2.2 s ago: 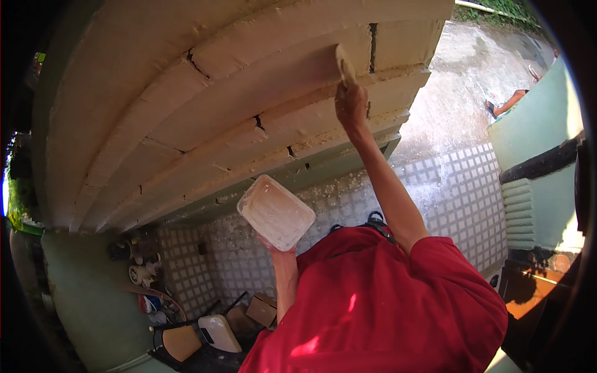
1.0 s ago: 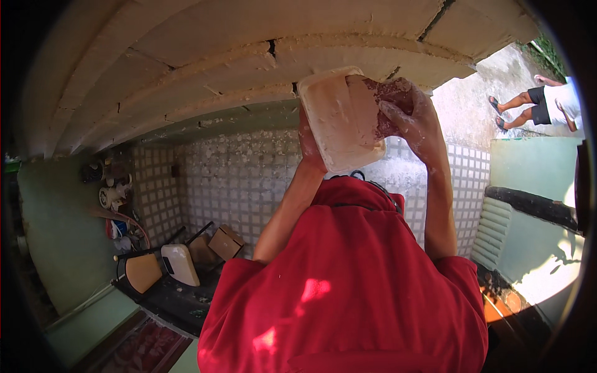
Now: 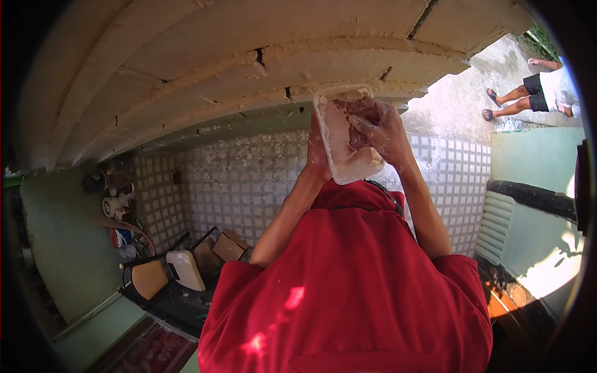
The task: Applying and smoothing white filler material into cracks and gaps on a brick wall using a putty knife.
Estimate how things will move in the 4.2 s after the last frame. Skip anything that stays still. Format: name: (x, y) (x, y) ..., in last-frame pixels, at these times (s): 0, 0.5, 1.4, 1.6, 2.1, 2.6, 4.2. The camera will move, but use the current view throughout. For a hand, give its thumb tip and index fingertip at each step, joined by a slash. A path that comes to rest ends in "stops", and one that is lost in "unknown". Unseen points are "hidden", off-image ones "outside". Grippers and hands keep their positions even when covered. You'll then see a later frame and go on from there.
white plastic filler tub: (348, 134) (354, 131) (308, 142) (302, 143) (300, 147) (302, 155) (290, 155)
wide putty knife: (351, 124) (360, 126) (359, 50) (359, 37) (369, 49) (367, 29) (395, 11)
left hand: (316, 106)/(355, 103) (317, 105)/(359, 101) (275, 136)/(296, 120) (268, 138)/(289, 122) (266, 141)/(290, 125) (268, 147)/(292, 131) (255, 149)/(277, 129)
right hand: (356, 119)/(354, 112) (362, 122)/(358, 109) (354, 56)/(356, 43) (352, 33)/(352, 26) (359, 48)/(364, 37) (361, 27)/(363, 18) (378, 25)/(382, 5)

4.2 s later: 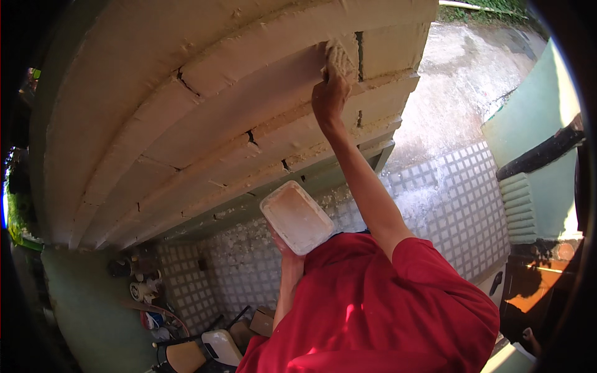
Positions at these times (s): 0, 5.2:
white plastic filler tub: (297, 217) (278, 229)
wide putty knife: (336, 63) (294, 93)
left hand: (265, 219)/(280, 198) (251, 231)/(263, 213)
right hand: (328, 82)/(325, 64) (297, 112)/(285, 85)

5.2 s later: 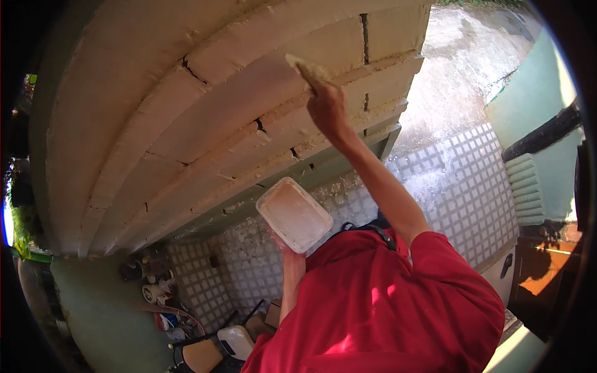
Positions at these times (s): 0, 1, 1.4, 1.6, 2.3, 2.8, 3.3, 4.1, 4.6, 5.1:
white plastic filler tub: (294, 214) (288, 223) (286, 226) (290, 227) (289, 229) (279, 231) (279, 226) (285, 223) (278, 231) (273, 238)
wide putty knife: (309, 74) (323, 58) (324, 86) (313, 69) (320, 90) (346, 63) (350, 53) (319, 76) (307, 67) (297, 55)
right hand: (312, 92)/(300, 66) (318, 80)/(309, 56) (320, 108)/(309, 86) (311, 93)/(297, 69) (317, 109)/(306, 90) (348, 76)/(342, 58) (349, 63)/(344, 44) (324, 93)/(318, 76) (311, 95)/(298, 66) (287, 78)/(279, 57)

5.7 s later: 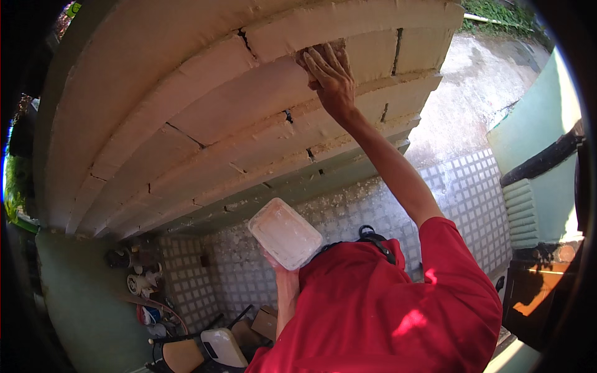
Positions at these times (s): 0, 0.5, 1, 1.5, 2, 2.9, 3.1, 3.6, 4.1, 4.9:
white plastic filler tub: (285, 234) (281, 238) (278, 238) (276, 241) (270, 249) (272, 245) (272, 244) (267, 243) (270, 240) (273, 237)
wide putty knife: (321, 58) (308, 62) (303, 64) (347, 83) (326, 70) (334, 102) (317, 78) (316, 75) (321, 79) (328, 113)
left hand: (259, 239)/(269, 218) (256, 247)/(265, 227) (253, 246)/(261, 226) (251, 248)/(260, 226) (246, 256)/(253, 236) unknown
right hand: (312, 78)/(306, 55) (300, 86)/(292, 67) (294, 90)/(284, 68) (345, 92)/(343, 78) (325, 78)/(322, 62) (346, 101)/(340, 94) (323, 90)/(316, 73) (313, 93)/(307, 75) (320, 95)/(314, 76) (335, 108)/(327, 109)

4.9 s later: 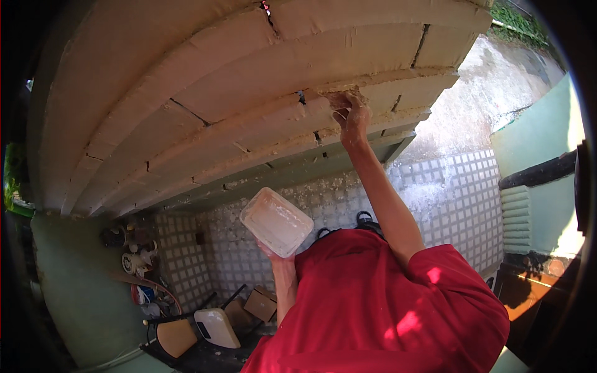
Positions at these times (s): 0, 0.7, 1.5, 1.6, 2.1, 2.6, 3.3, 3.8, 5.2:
wide putty knife: (342, 99) (339, 97) (316, 79) (319, 97) (316, 98) (366, 68) (344, 67) (298, 64) (326, 83)
right hand: (349, 94)/(341, 94) (339, 90)/(327, 95) (319, 77)/(307, 78) (320, 90)/(310, 92) (312, 90)/(303, 91) (358, 77)/(360, 68) (341, 77)/(340, 57) (300, 82)/(288, 57) (324, 101)/(319, 77)

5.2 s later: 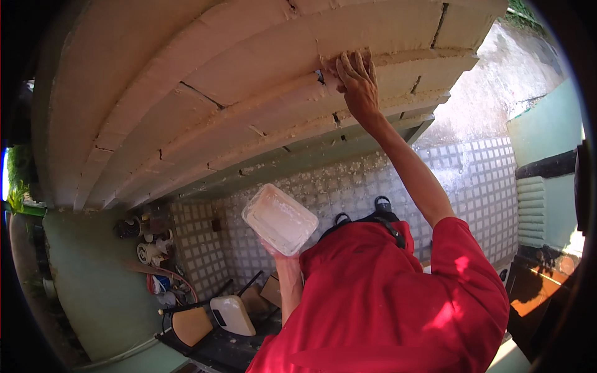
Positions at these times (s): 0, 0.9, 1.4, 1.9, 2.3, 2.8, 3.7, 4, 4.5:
white plastic filler tub: hidden (284, 219) (287, 218) (283, 220) (273, 221) (267, 225) (267, 221) (284, 199) (309, 200)
wide putty knife: (345, 65) (404, 43) (304, 60) (318, 56) (330, 40) (337, 41) (298, 62) (302, 136) (334, 187)
right hand: (344, 84)/(338, 59) (404, 52)/(399, 41) (313, 80)/(299, 56) (326, 72)/(311, 50) (325, 59)/(312, 39) (333, 60)/(324, 37) (305, 73)/(297, 55) (304, 142)/(301, 121) (335, 184)/(342, 167)

